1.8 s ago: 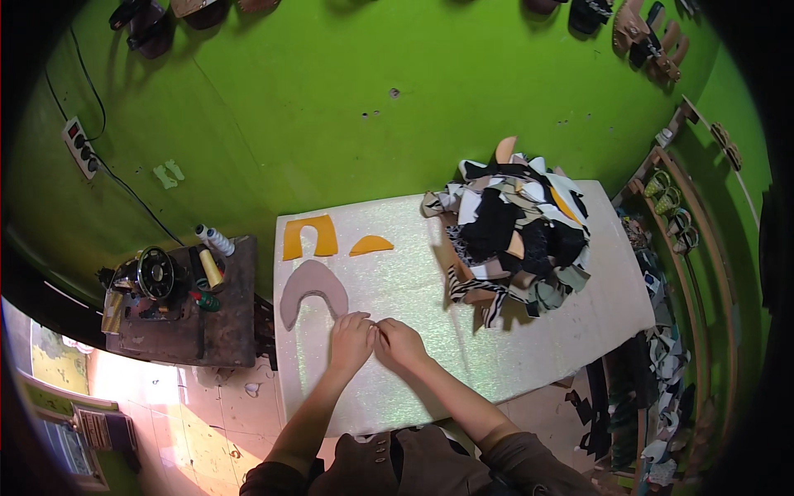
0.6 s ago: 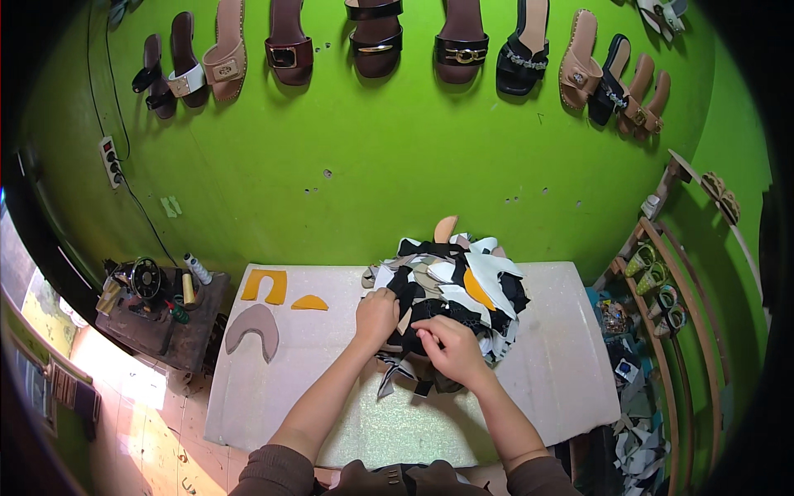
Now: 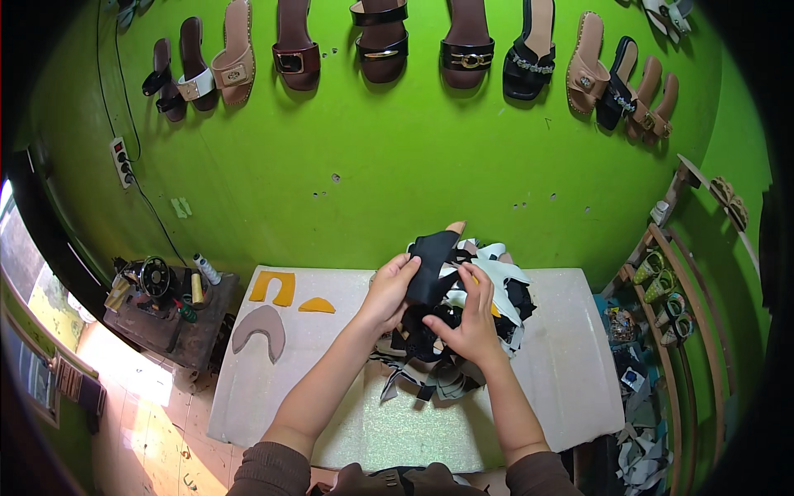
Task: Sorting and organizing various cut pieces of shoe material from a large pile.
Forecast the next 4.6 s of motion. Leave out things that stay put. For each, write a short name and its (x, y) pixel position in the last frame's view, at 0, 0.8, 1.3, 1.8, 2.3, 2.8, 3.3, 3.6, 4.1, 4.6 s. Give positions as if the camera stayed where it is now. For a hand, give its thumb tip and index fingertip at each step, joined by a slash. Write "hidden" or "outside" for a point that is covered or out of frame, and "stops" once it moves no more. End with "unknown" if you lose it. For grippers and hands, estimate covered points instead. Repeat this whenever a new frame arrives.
black U-shaped patterned shoe piece: (431, 263) (451, 290) (422, 273) (392, 281) (411, 289) (394, 315) (328, 329) (295, 326) (274, 374) (257, 378)
left hand: (417, 257)/(427, 259) (445, 273)/(442, 267) (405, 237)/(418, 241) (378, 251)/(394, 250) (386, 257)/(410, 262) (405, 308)/(411, 294) (337, 327)/(357, 311) (293, 327)/(309, 323) (267, 377)/(275, 375) (258, 381)/(252, 365)
right hand: (427, 318)/(458, 269) (465, 276)/(463, 268) (468, 271)/(477, 248) (459, 293)/(452, 270) (445, 273)/(430, 252) (420, 289)/(408, 261) (371, 331)/(359, 302) (334, 333)/(334, 324) (296, 376)/(298, 372) (281, 374)/(286, 373)

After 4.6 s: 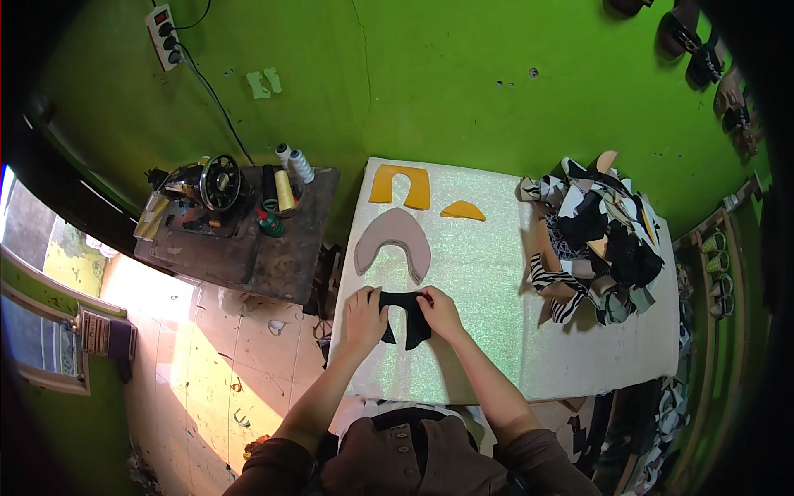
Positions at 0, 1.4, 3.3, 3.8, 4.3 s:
black U-shaped patterned shoe piece: (403, 308) (393, 308) (375, 306) (394, 306) (394, 306)
left hand: (386, 309)/(378, 289) (369, 303)/(366, 292) (409, 306)/(408, 287) (568, 285)/(570, 273) (612, 265)/(613, 250)
right hand: (419, 297)/(421, 294) (420, 311)/(421, 301) (414, 316)/(416, 299) (592, 288)/(599, 270) (646, 250)/(645, 242)

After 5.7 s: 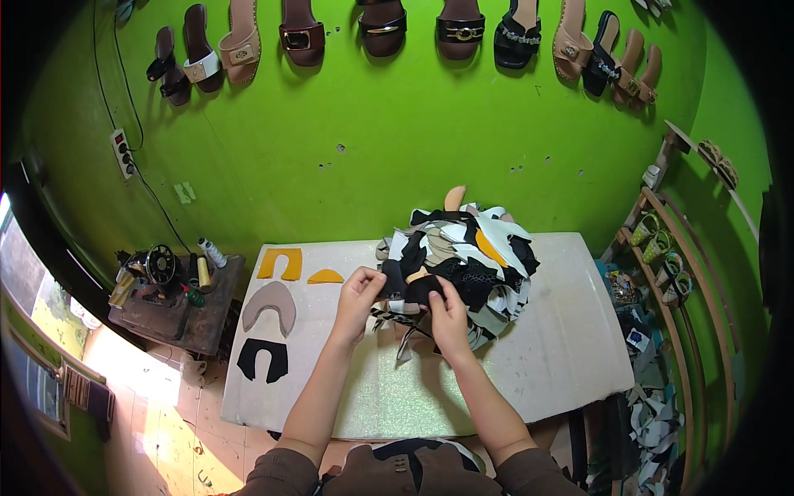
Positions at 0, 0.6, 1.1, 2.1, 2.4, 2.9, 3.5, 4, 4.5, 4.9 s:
black U-shaped patterned shoe piece: (409, 286) (391, 331) (388, 324) (390, 316) (389, 314) (386, 330) (387, 333) (379, 351) (380, 319) (338, 318)
left hand: (382, 278)/(383, 281) (383, 301)/(396, 301) (376, 311)/(387, 315) (364, 288)/(376, 272) (394, 314)/(386, 286) (389, 337)/(383, 325) (369, 291)/(394, 293) (396, 339)/(397, 294) (368, 328)/(366, 295) (326, 322)/(334, 316)
right hand: (430, 291)/(426, 277) (393, 328)/(386, 312) (410, 328)/(412, 317) (423, 324)/(412, 288) (407, 335)/(406, 289) (407, 326)/(406, 301) (401, 322)/(403, 314) (390, 336)/(387, 320) (398, 324)/(398, 316) (360, 316)/(359, 302)

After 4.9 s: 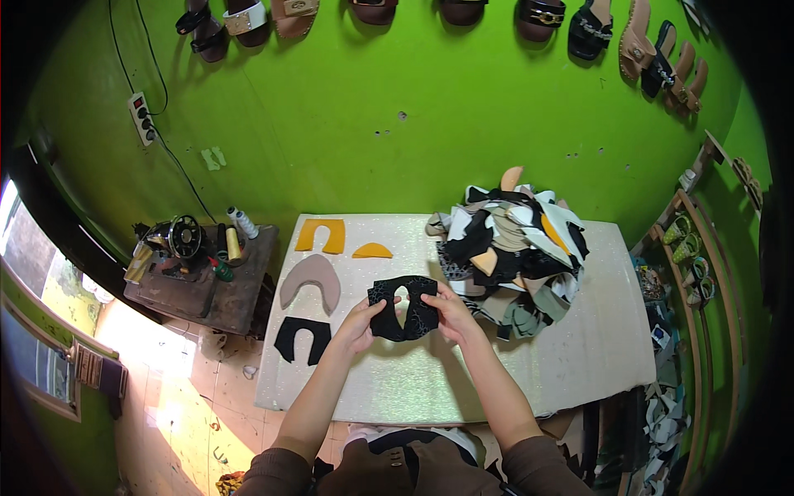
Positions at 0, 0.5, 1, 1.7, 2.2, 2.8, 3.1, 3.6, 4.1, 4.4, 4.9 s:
black U-shaped patterned shoe piece: (403, 298) (327, 335) (310, 330) (307, 332) (302, 329) (301, 326) (296, 328) (304, 335) stops
black U-shaped patterned shoe piece: hidden hidden hidden hidden hidden hidden hidden hidden (523, 260) (502, 263) (530, 245)
left hand: (384, 301)/(390, 294) (308, 327)/(313, 325) (294, 337)/(291, 326) (312, 339)/(311, 323) (306, 334)/(308, 323) (313, 354)/(301, 329) (323, 352)/(316, 330) (396, 323)/(393, 310) (457, 295)/(456, 286) (467, 285)/(465, 273) (476, 279)/(474, 269)
right hand: (421, 295)/(419, 280) (351, 334)/(347, 324) (336, 339)/(339, 328) (324, 340)/(324, 324) (319, 337)/(321, 320) (318, 356)/(323, 332) (327, 350)/(331, 330) (410, 327)/(408, 319) (491, 283)/(491, 271) (517, 263)/(520, 261) (573, 222)/(569, 215)

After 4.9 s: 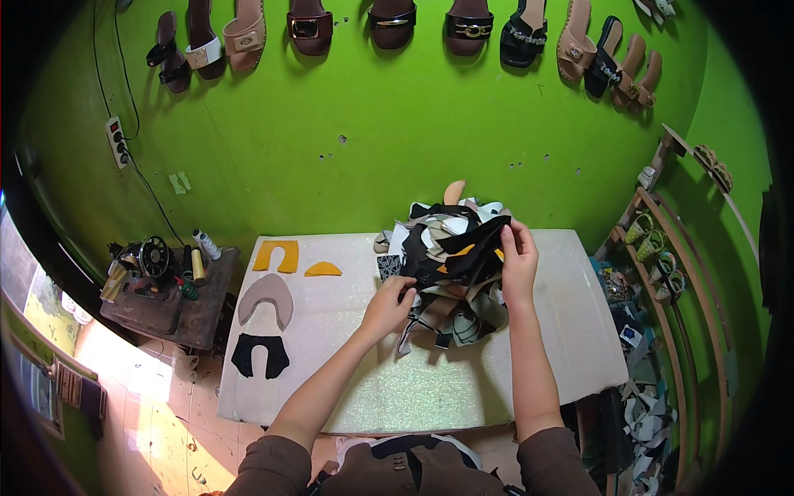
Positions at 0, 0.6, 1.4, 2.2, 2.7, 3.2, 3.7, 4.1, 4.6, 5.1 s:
black U-shaped patterned shoe piece: (465, 254) (423, 249) (427, 281) (402, 277) (400, 297) (392, 305) (393, 308) (387, 307) (342, 311) (294, 336)
left hand: (413, 290)/(413, 281) (420, 278)/(408, 254) (419, 266)/(416, 258) (372, 266)/(386, 263) (399, 284)/(406, 275) (379, 272)/(406, 288) (378, 279)/(406, 288) (374, 283)/(402, 288) (338, 289)/(356, 294) (282, 333)/(290, 334)
right hand: (503, 228)/(500, 221) (439, 239)/(440, 243) (442, 268)/(459, 251) (436, 264)/(438, 263) (426, 290)/(431, 257) (419, 301)/(418, 280) (423, 301)/(426, 285) (419, 300)/(419, 287) (373, 308)/(368, 291) (316, 341)/(318, 337)

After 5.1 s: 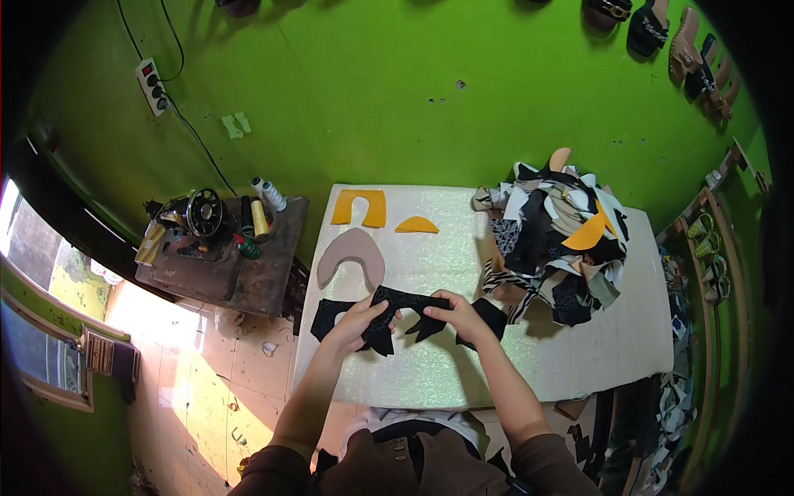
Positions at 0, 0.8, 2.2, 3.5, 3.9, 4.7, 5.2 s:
black U-shaped patterned shoe piece: (407, 308) (344, 316) (339, 308) (351, 317) stops
black angular shoe piece: (489, 319) (489, 319) (489, 319) (488, 336) (501, 341) (499, 343) (484, 338)
left hand: (386, 302)/(394, 302) (334, 326)/(333, 318) unknown
right hand: (424, 311)/(425, 305) (373, 327)/(365, 324) (359, 326)/(361, 303) (499, 344)/(505, 339) (513, 341)/(508, 334) (524, 312)/(521, 306) (495, 341)/(496, 327)

